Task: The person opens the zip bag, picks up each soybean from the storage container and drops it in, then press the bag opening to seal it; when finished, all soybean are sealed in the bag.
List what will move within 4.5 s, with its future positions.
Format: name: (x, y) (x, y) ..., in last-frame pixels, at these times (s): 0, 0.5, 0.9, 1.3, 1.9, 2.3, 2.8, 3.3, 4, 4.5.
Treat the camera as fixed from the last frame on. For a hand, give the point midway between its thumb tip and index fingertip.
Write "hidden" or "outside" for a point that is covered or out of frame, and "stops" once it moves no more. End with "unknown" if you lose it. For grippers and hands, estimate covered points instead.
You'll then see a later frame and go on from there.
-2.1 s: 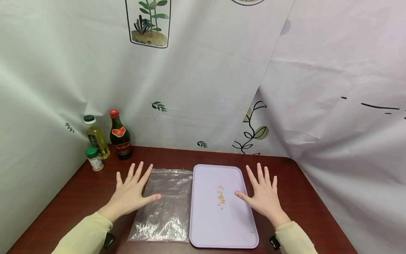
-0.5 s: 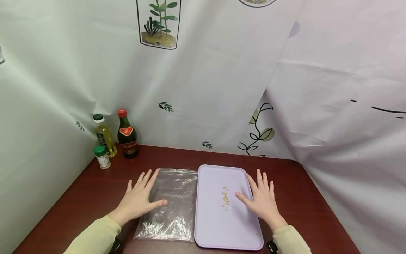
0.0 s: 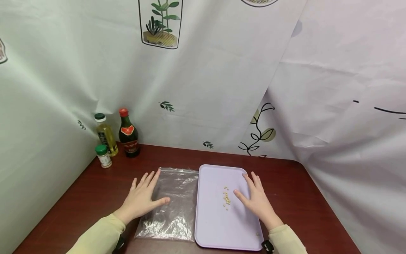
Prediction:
left hand: (160, 186) (163, 189) (161, 188) (166, 186) (168, 182) (167, 179) (165, 175) (165, 175) (165, 171) (166, 171)
right hand: (237, 185) (230, 187) (224, 188) (216, 186) (212, 183) (207, 182) (201, 182) (199, 179) (195, 176) (192, 173)

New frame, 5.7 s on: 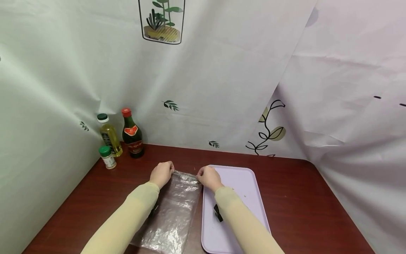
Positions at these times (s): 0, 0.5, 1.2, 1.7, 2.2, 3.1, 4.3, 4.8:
clear plastic zip bag: (171, 213) (163, 216) (163, 216) (165, 217) (165, 204) (172, 194) (169, 194) (168, 196)
left hand: (169, 172) (171, 174) (187, 183) (195, 189) (202, 198) (196, 200) (188, 200) (186, 201)
right hand: (195, 180) (190, 187) (191, 194) (195, 199) (199, 201) (197, 205) (204, 204) (205, 206)

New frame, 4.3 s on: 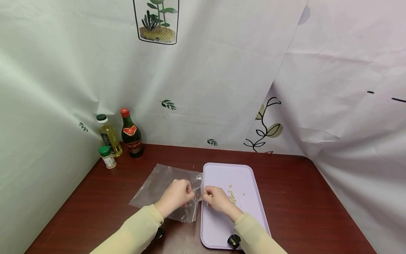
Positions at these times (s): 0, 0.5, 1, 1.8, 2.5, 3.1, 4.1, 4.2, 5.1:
clear plastic zip bag: (168, 192) (167, 194) (171, 197) (176, 199) (176, 202) (177, 202) (174, 199) stops
left hand: (187, 198) (184, 198) (179, 198) (174, 195) (169, 195) (171, 197) (178, 196) stops
right hand: (202, 201) (204, 203) (207, 206) (211, 207) (214, 207) (217, 208) (216, 202) (219, 202) (246, 198)

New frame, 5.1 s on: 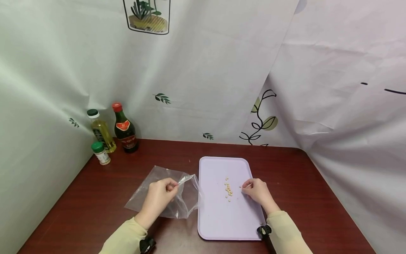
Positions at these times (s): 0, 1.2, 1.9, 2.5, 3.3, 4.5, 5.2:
soybean: (240, 187) (240, 187) (232, 191) (221, 197) (208, 203) hidden hidden
left hand: (173, 190) (175, 191) (177, 191) (180, 190) (186, 192) stops
right hand: (242, 192) (240, 190) (231, 194) (220, 199) (206, 205) (214, 203) (227, 210)

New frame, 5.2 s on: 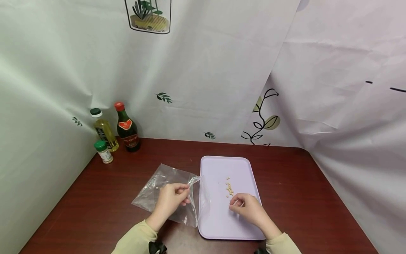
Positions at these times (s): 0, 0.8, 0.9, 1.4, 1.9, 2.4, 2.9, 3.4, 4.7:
soybean: hidden hidden hidden hidden (262, 226) (261, 225) (257, 223) (247, 215) (211, 210)
left hand: (186, 191) (185, 191) (185, 191) (186, 191) (186, 192) (186, 193) (186, 193) (186, 195) (192, 197)
right hand: (228, 209) (247, 218) (249, 219) (260, 223) (262, 228) (262, 228) (258, 226) (246, 219) (209, 213)

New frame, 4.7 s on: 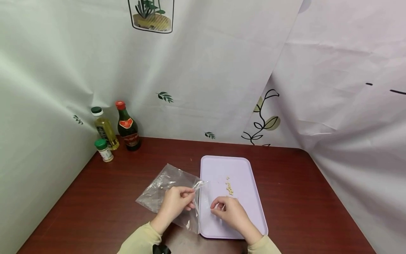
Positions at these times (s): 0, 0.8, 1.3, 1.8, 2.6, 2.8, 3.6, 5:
right hand: (209, 213) (209, 210) (216, 204) (231, 193) (236, 192) (234, 193) (231, 195) (224, 199)

